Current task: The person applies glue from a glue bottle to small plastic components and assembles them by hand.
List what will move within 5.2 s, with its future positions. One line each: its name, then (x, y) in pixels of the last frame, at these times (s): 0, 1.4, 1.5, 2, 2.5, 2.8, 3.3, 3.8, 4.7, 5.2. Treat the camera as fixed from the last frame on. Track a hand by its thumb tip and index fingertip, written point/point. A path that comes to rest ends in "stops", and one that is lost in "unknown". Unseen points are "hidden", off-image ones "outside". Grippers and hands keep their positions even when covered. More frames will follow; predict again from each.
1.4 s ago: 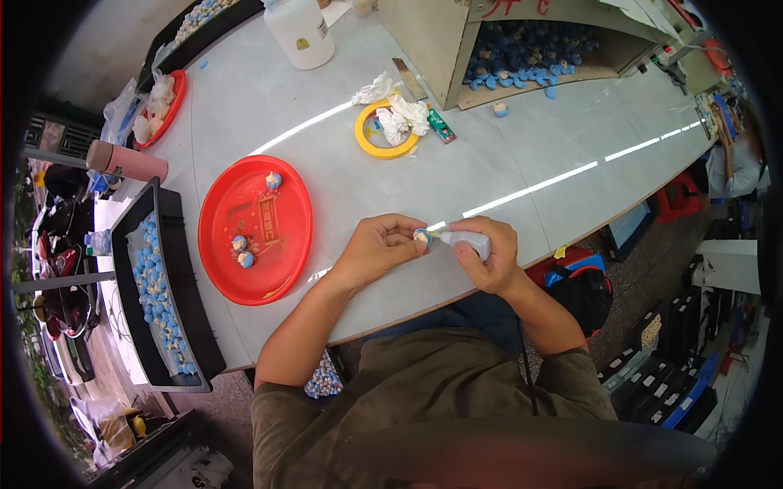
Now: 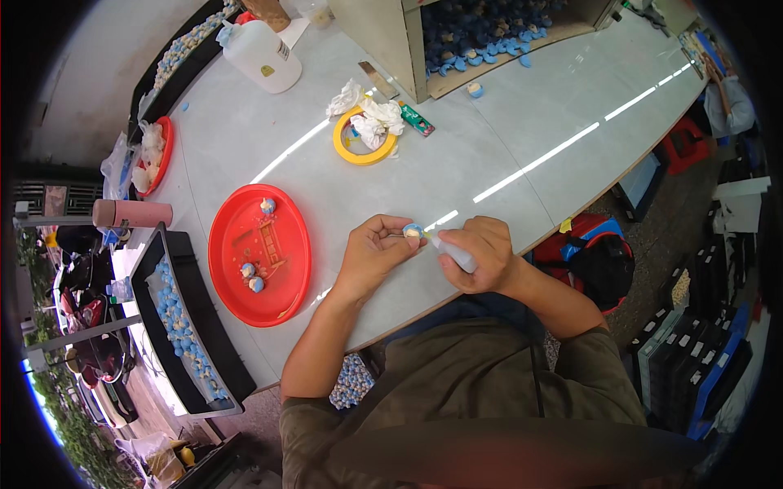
small translucent glue bottle: (456, 253) (463, 246) (463, 244) (514, 181) (587, 139) (581, 134) stops
blue and cream toy head: (414, 231) (410, 226) (409, 227) (408, 223) (398, 220) (394, 217) (391, 205) (391, 203) (400, 206) (402, 208)
blue plastic cap piece: (525, 61) (525, 61) (525, 61) (525, 61) (525, 61) (525, 61) (482, 88) (388, 203) (394, 208) (394, 211)
left hand: (414, 238)/(411, 223) (416, 236)/(402, 216) (416, 236)/(402, 216) (412, 230)/(405, 212) (400, 223)/(397, 214) (399, 217)/(396, 210) (394, 208)/(386, 199) (393, 206)/(387, 197) (389, 205)/(398, 197) (393, 206)/(401, 199)
right hand: (446, 250)/(450, 234) (451, 245)/(451, 229) (451, 243)/(452, 227) (508, 189)/(513, 167) (577, 134)/(591, 126) (527, 97)/(529, 80) (490, 97)/(484, 78) (403, 205)/(396, 185) (408, 210)/(404, 193) (412, 211)/(404, 197)

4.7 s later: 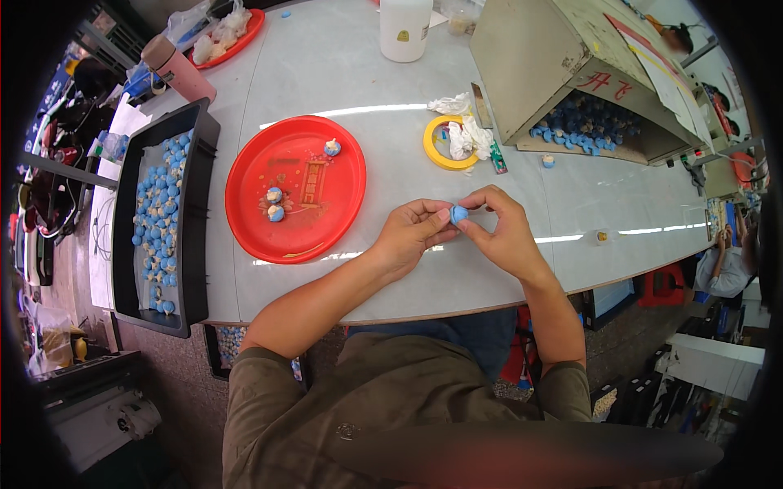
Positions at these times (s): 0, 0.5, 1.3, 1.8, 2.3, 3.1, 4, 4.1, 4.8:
blue and cream toy head: (455, 215) (457, 218) (459, 221) (460, 222) (457, 220) (439, 223) (436, 220) (435, 216) (444, 207)
left hand: (446, 209)/(452, 208) (449, 212)/(454, 210) (452, 216)/(457, 214) (452, 219)/(457, 215) (448, 206)/(452, 214) (438, 204)/(435, 217) (433, 201)/(430, 213) (433, 200)/(430, 210) (439, 206)/(440, 200)
right hand: (465, 222)/(469, 206) (467, 224)/(468, 210) (469, 222)/(469, 212) (469, 225)/(468, 214) (457, 219)/(458, 218) (448, 201)/(452, 220) (444, 198)/(448, 216) (445, 196)/(448, 212) (456, 205)/(449, 200)

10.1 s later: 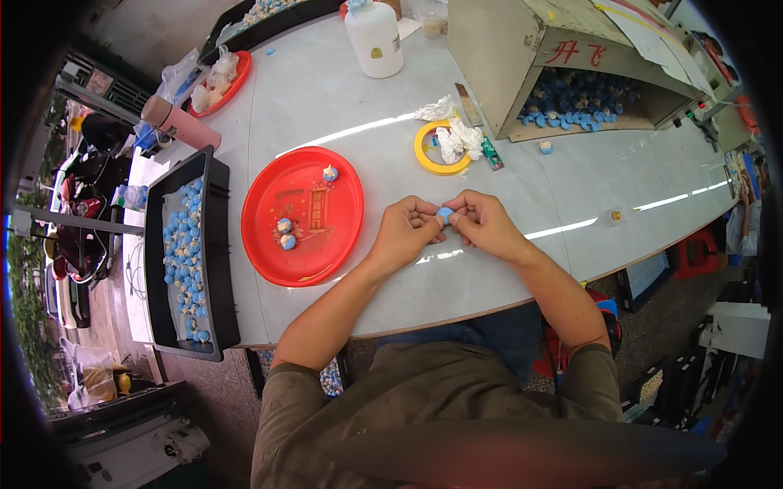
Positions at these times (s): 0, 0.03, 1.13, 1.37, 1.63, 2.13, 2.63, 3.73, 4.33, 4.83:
small translucent glue bottle: (618, 215) (618, 215) (618, 215) (618, 215) (618, 215) (618, 215) (618, 215) (502, 253) (491, 258) (488, 264)
blue and cream toy head: (444, 216) (444, 216) (442, 211) (443, 206) (430, 211) (317, 219) (311, 222) stops
blue plastic cap piece: (444, 214) (444, 214) (442, 208) (443, 205) (431, 208) (317, 217) (310, 220) stops
blue and cream toy head: (546, 147) (546, 147) (546, 147) (546, 147) (546, 147) (542, 147) (470, 233) (452, 246) stops
left hand: (442, 217)/(439, 212) (442, 217)/(439, 212) (439, 214)/(438, 207) (438, 209)/(437, 204) (429, 207)/(425, 206) (324, 216)/(311, 213) (469, 231)/(468, 214) (451, 251)/(453, 236) (452, 257)/(455, 242) (451, 249)/(452, 240)
right hand: (451, 216)/(447, 211) (451, 216)/(447, 211) (449, 214)/(445, 209) (449, 210)/(446, 204) (451, 215)/(448, 198) (533, 151)/(545, 138) (472, 243)/(481, 193) (494, 258)/(492, 235) (482, 259)/(483, 242) (479, 261)/(484, 245)

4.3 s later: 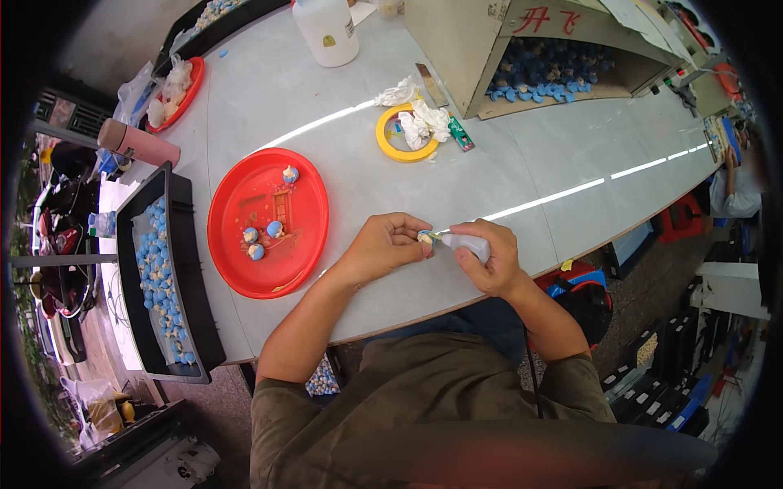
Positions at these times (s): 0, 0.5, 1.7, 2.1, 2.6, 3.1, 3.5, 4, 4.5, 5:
small translucent glue bottle: (470, 246) (467, 253) (486, 251) (472, 254) (469, 250) (564, 193) (606, 197) (608, 187) stops
blue and cream toy head: (426, 238) (424, 237) (421, 229) (423, 226) (419, 226) (423, 223) (412, 218) (417, 215) (403, 198) (406, 195)
blue plastic cap piece: hidden hidden hidden hidden hidden hidden hidden (542, 97) (430, 188) (416, 190)
left hand: (429, 248)/(430, 231) (426, 240)/(427, 229) (423, 237)/(419, 220) (427, 237)/(420, 214) (422, 237)/(415, 214) (424, 232)/(420, 213) (414, 221)/(409, 212) (419, 219)/(414, 207) (412, 199)/(402, 186) (405, 195)/(405, 188)
right hand: (460, 248)/(459, 230) (457, 251)/(461, 234) (471, 252)/(476, 231) (461, 252)/(465, 234) (459, 248)/(462, 231) (557, 194)/(566, 180) (604, 185)/(620, 182) (535, 101)/(540, 89) (442, 179)/(429, 168) (422, 189)/(413, 180)

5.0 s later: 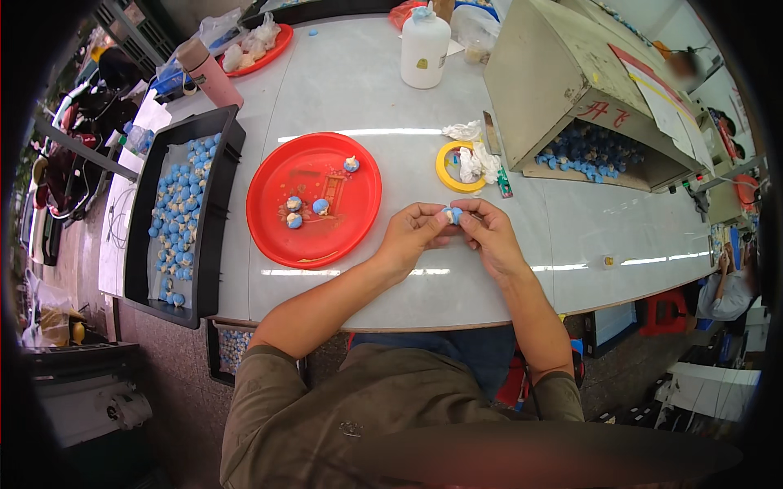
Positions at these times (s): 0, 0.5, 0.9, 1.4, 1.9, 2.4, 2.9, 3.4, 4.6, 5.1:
blue and cream toy head: (449, 215) (450, 217) (452, 222) (454, 223) (452, 222) (443, 234) (441, 236) (440, 232) (447, 231) (446, 234)
blue plastic cap piece: (456, 215) (455, 216) (456, 220) (458, 222) (454, 220) (445, 230) stops
left hand: (445, 216)/(445, 211) (442, 214)/(447, 211) (445, 218)/(449, 213) (447, 222)/(450, 215) (443, 213)/(451, 223) (440, 217)/(438, 230) (438, 219)/(437, 231) (436, 215)/(437, 227) (445, 229)/(446, 225) (444, 235)/(443, 229)
right hand: (463, 215)/(455, 206) (459, 218)/(454, 205) (460, 225)/(458, 210) (460, 229)/(458, 213) (451, 221)/(453, 225) (449, 211)/(453, 233) (446, 214)/(452, 234) (445, 210)/(450, 229) (455, 230)/(453, 227) (455, 235)/(451, 229)

